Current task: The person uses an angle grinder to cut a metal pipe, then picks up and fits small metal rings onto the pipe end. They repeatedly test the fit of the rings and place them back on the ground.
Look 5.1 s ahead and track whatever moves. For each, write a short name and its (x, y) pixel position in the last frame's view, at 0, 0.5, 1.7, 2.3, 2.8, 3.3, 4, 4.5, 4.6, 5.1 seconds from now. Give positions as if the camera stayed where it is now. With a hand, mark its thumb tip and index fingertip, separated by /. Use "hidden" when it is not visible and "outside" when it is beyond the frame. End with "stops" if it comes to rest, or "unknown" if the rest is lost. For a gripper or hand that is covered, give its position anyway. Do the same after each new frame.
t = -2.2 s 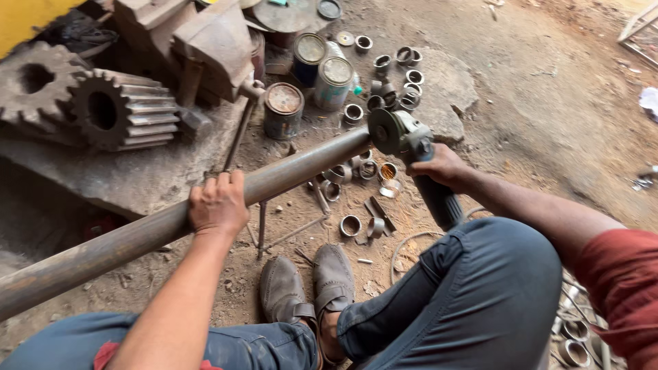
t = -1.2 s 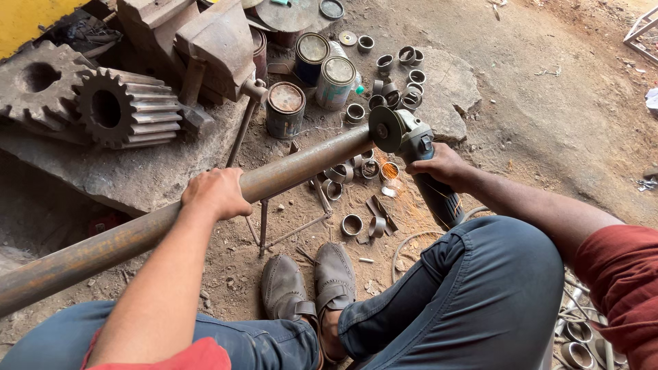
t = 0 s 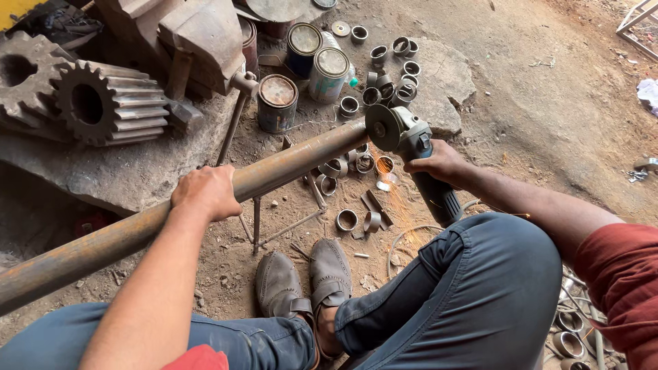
left hand: (227, 206)/(229, 183) (236, 216)/(235, 188) (240, 213)/(235, 185) (231, 201)/(230, 187) (242, 214)/(234, 189) (227, 195)/(230, 183) (241, 208)/(229, 182) (236, 201)/(231, 182) (239, 207)/(232, 183) (241, 207)/(230, 182)

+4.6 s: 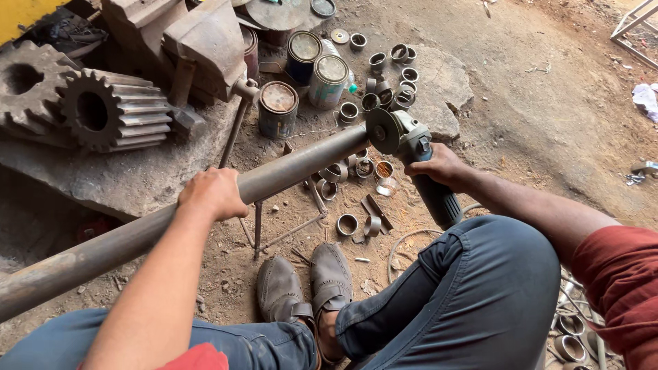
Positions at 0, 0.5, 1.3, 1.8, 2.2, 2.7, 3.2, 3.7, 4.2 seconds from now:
left hand: (241, 212)/(233, 188) (242, 213)/(231, 188) (240, 208)/(231, 192) (236, 205)/(231, 189) (241, 207)/(232, 192) (247, 215)/(236, 192) (227, 203)/(230, 192) (240, 218)/(231, 193) (243, 218)/(233, 194)

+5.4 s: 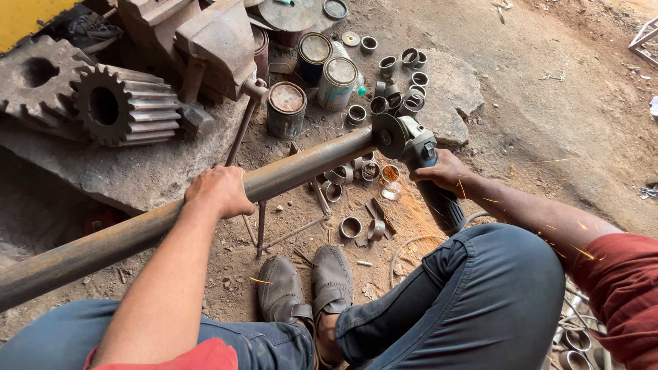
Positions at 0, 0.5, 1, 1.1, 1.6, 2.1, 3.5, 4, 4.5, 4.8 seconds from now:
long steel pipe: (187, 212) (186, 213) (191, 213) (193, 215) (208, 207) (220, 203) (229, 195) (219, 193) (218, 186) (210, 190)
angle grinder: (426, 171) (427, 179) (431, 166) (435, 166) (447, 145) (471, 138) (464, 186) (456, 190) stops
right hand: (413, 177)/(417, 168) (417, 189)/(420, 182) (416, 174)/(421, 168) (419, 173)/(422, 170) (469, 129)/(437, 150) (457, 141)/(453, 145) (449, 197)/(449, 203) (443, 202)/(445, 205) (443, 209)/(445, 207) (447, 220)/(458, 206)

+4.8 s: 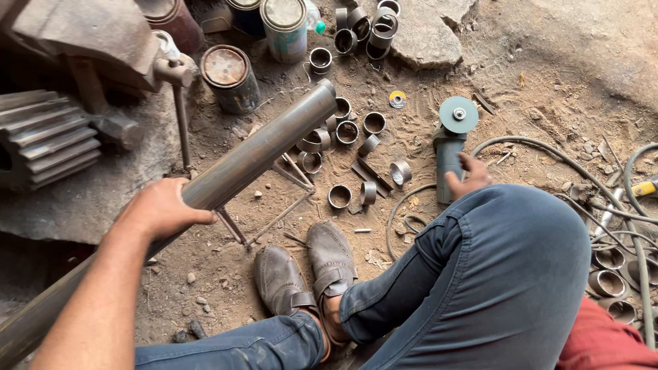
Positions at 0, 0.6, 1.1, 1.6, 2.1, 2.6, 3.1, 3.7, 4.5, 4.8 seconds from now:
long steel pipe: (170, 213) (88, 285) stops
angle grinder: (450, 151) (442, 172) stops
short steel pipe ring: (368, 193) (368, 193) (376, 207) (388, 117) (265, 183) (266, 205) (281, 192) (282, 189) (271, 188) (278, 183)
left hand: (214, 221)/(195, 198) (259, 310)/(256, 252) (266, 299)/(263, 251) (301, 271)/(272, 189) (262, 235)/(223, 162) (149, 209)/(232, 167) (202, 201)/(221, 170) (237, 230)/(223, 167) (224, 230)/(211, 167) (243, 240)/(202, 159)
right hand: (453, 176)/(465, 157) (376, 213)/(371, 183) (374, 214)/(365, 197) (406, 136)/(388, 105) (273, 203)/(261, 170) (244, 265)/(233, 169) (259, 241)/(256, 157) (258, 239)/(253, 155) (250, 239)/(250, 154) (257, 226)/(257, 155)

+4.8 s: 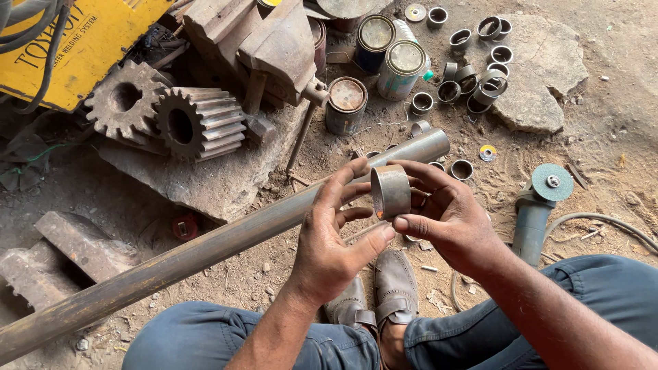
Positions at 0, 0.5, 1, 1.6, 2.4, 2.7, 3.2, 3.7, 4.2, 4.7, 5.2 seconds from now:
short steel pipe ring: (391, 192) (387, 193) (387, 192) (381, 192) (393, 193) (392, 195) (389, 194) (398, 190) (398, 190) (402, 190) (411, 189)
left hand: (392, 230)/(362, 161) (390, 226)/(366, 165) (389, 226)/(366, 166) (383, 212)/(368, 173) (394, 235)/(373, 165) (402, 231)/(372, 169) (389, 223)/(376, 186) (404, 232)/(369, 175) (388, 214)/(375, 185) (391, 216)/(376, 188) (398, 224)/(380, 191)
right hand: (399, 222)/(392, 165) (399, 229)/(389, 173) (396, 230)/(382, 175) (396, 229)/(387, 168) (411, 205)/(387, 191) (413, 205)/(385, 191) (389, 243)/(399, 148) (405, 213)/(396, 162) (417, 202)/(393, 170) (433, 183)/(378, 183) (443, 177)/(388, 182)

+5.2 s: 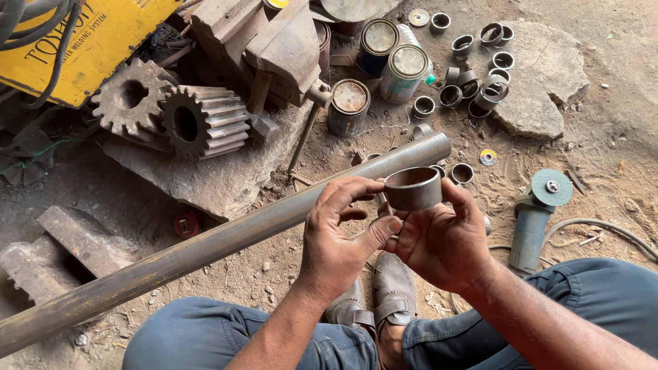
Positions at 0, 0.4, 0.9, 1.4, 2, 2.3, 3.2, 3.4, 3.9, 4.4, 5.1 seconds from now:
short steel pipe ring: (413, 189) (417, 191) (404, 190) (381, 188) (377, 191) (380, 195) (387, 201) (390, 205) (396, 205) (392, 206) (388, 211)
left hand: (400, 224)/(383, 190) (402, 225)/(388, 190) (393, 223)/(377, 175) (382, 217)/(356, 174) (380, 215)/(355, 169) (379, 222)/(360, 173) (388, 242)/(371, 184) (397, 243)/(374, 189) (406, 242)/(378, 181) (402, 244)/(369, 174) (403, 245)/(376, 182)
right hand: (446, 179)/(390, 182) (445, 180)/(389, 184) (437, 192)/(387, 179) (409, 199)/(391, 182) (404, 207)/(390, 183) (406, 218)/(397, 183) (413, 221)/(399, 181) (429, 216)/(401, 179) (423, 227)/(388, 177) (425, 226)/(387, 177) (421, 217)/(377, 189)

